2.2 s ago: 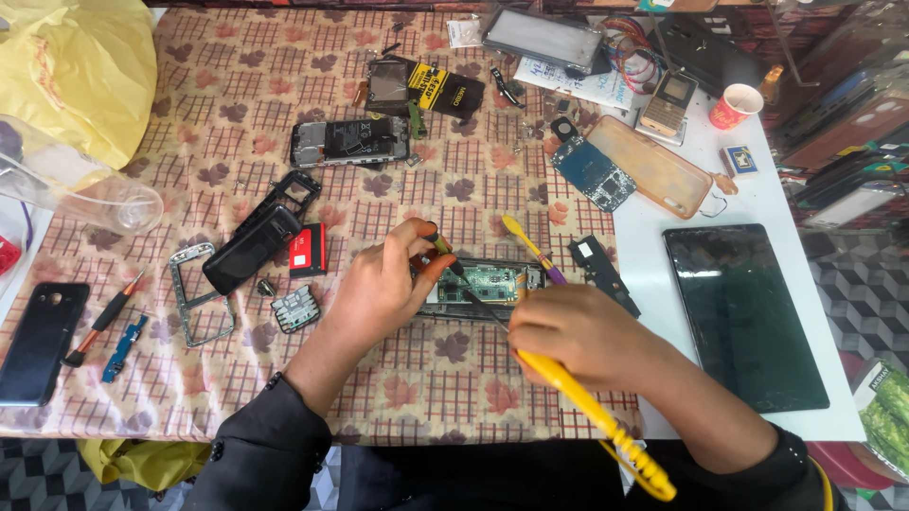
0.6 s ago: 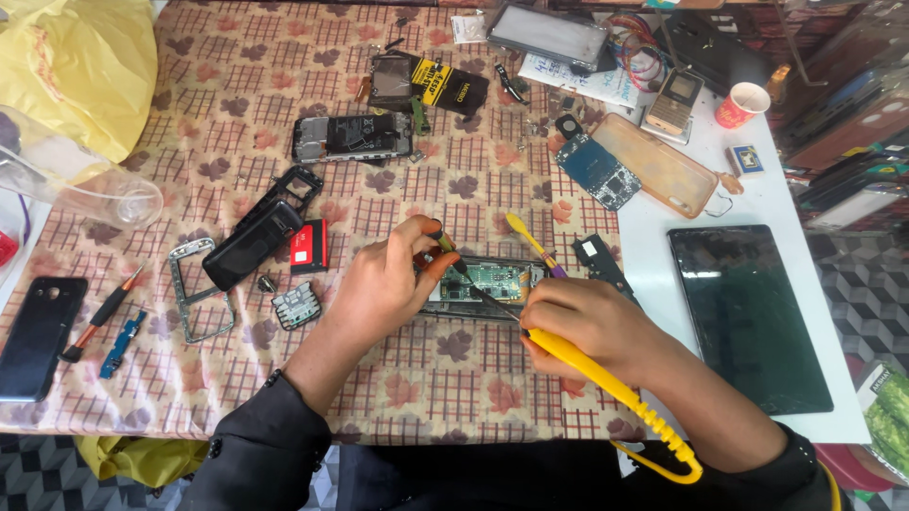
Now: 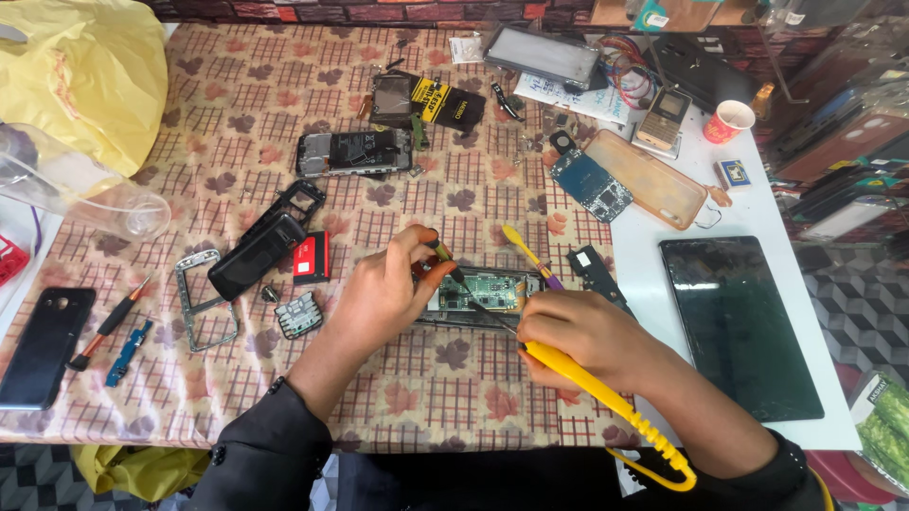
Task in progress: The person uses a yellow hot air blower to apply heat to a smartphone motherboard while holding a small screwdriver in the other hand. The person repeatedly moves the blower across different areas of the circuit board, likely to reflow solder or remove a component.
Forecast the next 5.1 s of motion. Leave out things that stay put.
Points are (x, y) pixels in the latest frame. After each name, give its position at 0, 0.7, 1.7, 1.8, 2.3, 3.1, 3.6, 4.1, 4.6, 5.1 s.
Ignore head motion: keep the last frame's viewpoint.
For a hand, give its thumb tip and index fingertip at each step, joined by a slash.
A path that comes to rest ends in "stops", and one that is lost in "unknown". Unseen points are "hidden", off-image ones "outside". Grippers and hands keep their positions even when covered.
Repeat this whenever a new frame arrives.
right hand: (527, 358)/(535, 343) (528, 352)/(535, 337) (529, 349)/(534, 334) (535, 348)/(540, 336) (534, 347)/(538, 334) (528, 352)/(531, 337) (522, 355)/(522, 338) stops

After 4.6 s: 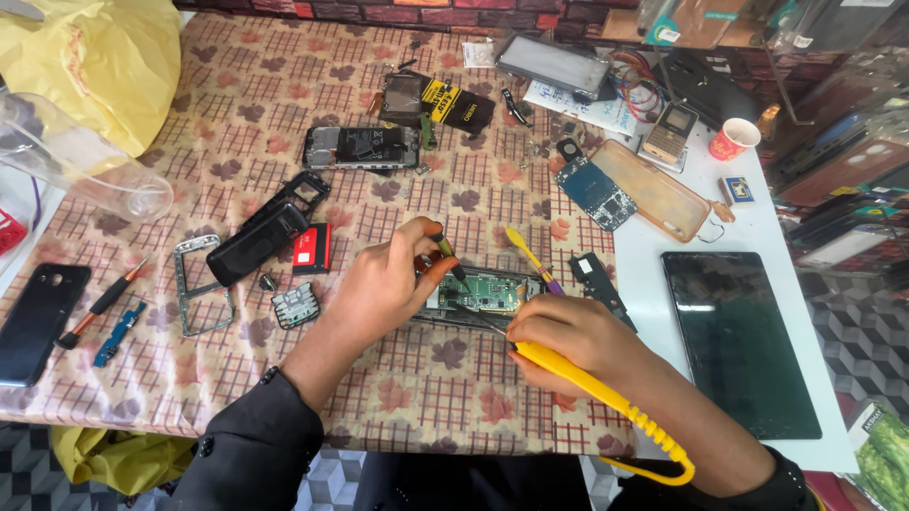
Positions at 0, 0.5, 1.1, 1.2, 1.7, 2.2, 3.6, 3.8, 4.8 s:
yellow soldering iron: (571, 373) (559, 375) (549, 372) (547, 375) (570, 347) (581, 346) (509, 396) stops
small green and black screwdriver: (450, 257) (450, 256) (431, 246) (428, 246) (423, 244) (414, 246) (416, 234) stops
left hand: (451, 262)/(427, 226) (449, 262)/(425, 226) (432, 246)/(414, 204) (430, 244)/(414, 203) (424, 243)/(411, 200) (417, 241)/(400, 199) (417, 229)/(396, 189) stops
right hand: (515, 357)/(518, 340) (516, 361)/(516, 341) (501, 360)/(498, 340) (508, 367)/(495, 343) (517, 340)/(515, 314) (541, 340)/(536, 307) (480, 362)/(488, 343) (484, 361)/(493, 343) (489, 366)/(495, 347)

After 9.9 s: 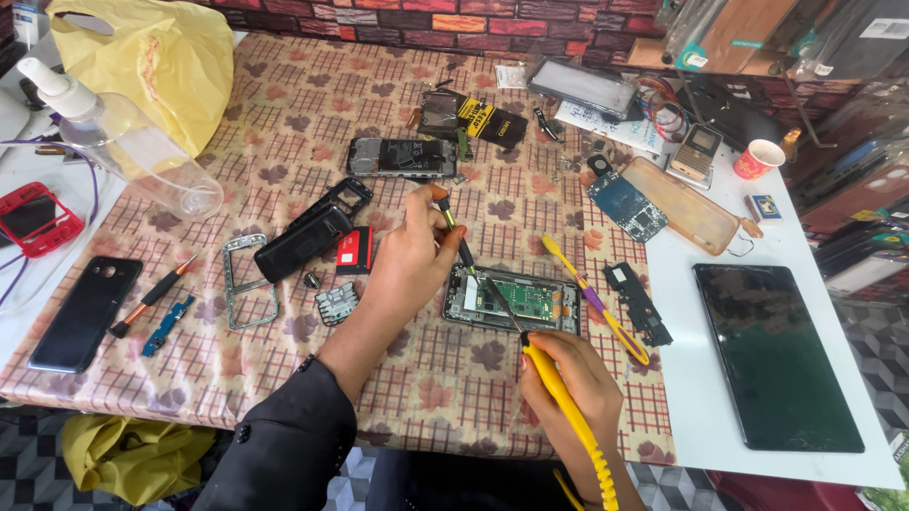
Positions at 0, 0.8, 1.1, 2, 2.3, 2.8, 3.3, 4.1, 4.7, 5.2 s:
yellow soldering iron: (555, 389) (554, 399) (556, 399) (566, 395) (564, 397) (572, 398) (575, 398) (572, 388) (574, 393) (569, 388)
small green and black screwdriver: (459, 238) (458, 239) (457, 238) (459, 239) (459, 240) (460, 240) (469, 244) (479, 251) stops
left hand: (460, 230)/(437, 193) (459, 232)/(436, 192) (458, 231)/(435, 192) (459, 233)/(436, 194) (459, 233)/(438, 195) (461, 234)/(438, 196) (469, 241)/(448, 203) (481, 249)/(464, 211) stops
right hand: (527, 358)/(538, 336) (527, 368)/(536, 348) (527, 368)/(536, 346) (540, 363)/(548, 340) (538, 365)/(546, 344) (546, 365)/(558, 348) (550, 364)/(562, 345) (545, 357)/(557, 336) stops

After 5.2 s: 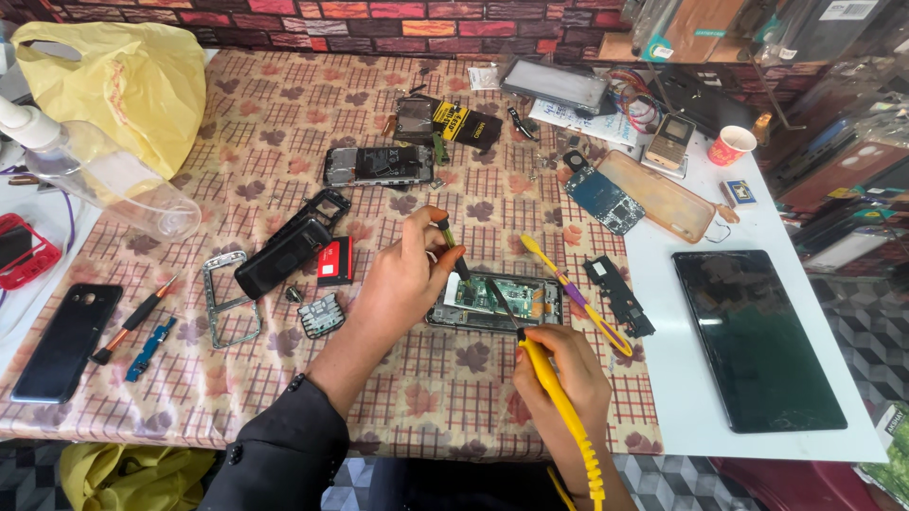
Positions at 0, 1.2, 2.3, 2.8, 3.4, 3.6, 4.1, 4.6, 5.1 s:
small green and black screwdriver: (454, 251) (454, 252) (454, 253) (470, 261) stops

